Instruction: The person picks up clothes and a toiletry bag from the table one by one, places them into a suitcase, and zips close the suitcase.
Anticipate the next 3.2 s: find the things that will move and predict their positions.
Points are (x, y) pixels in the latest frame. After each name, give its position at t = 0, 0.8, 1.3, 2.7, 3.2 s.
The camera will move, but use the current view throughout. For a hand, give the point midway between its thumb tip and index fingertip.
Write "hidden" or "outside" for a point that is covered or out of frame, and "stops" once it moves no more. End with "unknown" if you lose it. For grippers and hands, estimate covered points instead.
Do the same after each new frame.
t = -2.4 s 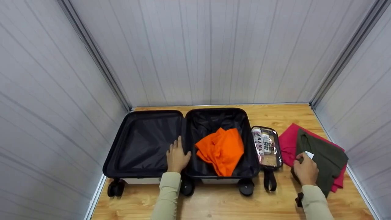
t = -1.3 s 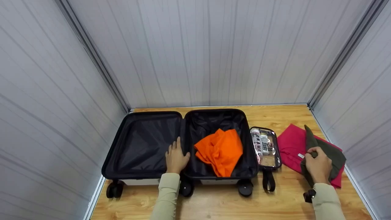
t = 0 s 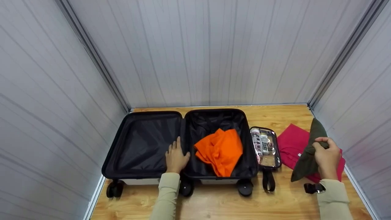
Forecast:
dark green shirt: (312, 152) (307, 148) (305, 145) (295, 135) hidden
right hand: (312, 140) (313, 135) (312, 133) (303, 125) unknown

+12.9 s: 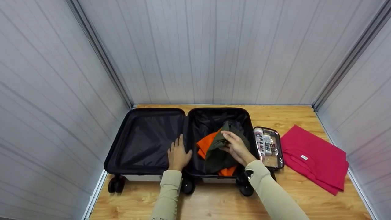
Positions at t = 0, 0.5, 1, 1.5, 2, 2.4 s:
right hand: (220, 132) (218, 132) (215, 133) (216, 138) (215, 146) (217, 148)

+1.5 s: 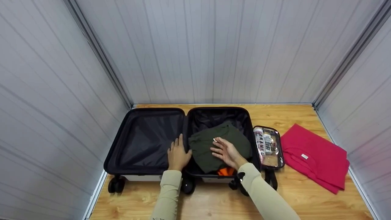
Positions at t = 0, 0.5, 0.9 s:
right hand: (215, 137) (214, 146) (217, 148)

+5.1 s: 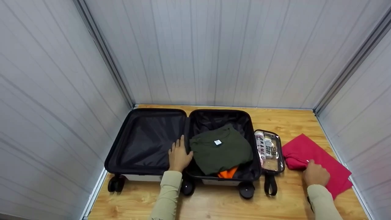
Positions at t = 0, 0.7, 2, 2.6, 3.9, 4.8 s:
pink-red shirt: (317, 164) (319, 164) (322, 163) (323, 163) (326, 165) (326, 166)
right hand: (309, 167) (313, 167) (321, 171) (322, 171) (324, 174) unknown

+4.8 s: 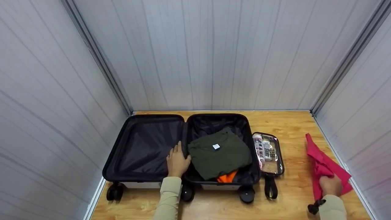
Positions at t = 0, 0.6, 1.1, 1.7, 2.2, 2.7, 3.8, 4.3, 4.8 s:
pink-red shirt: (326, 167) (326, 167) (325, 167) (320, 166) (321, 160) (319, 155) (315, 149) stops

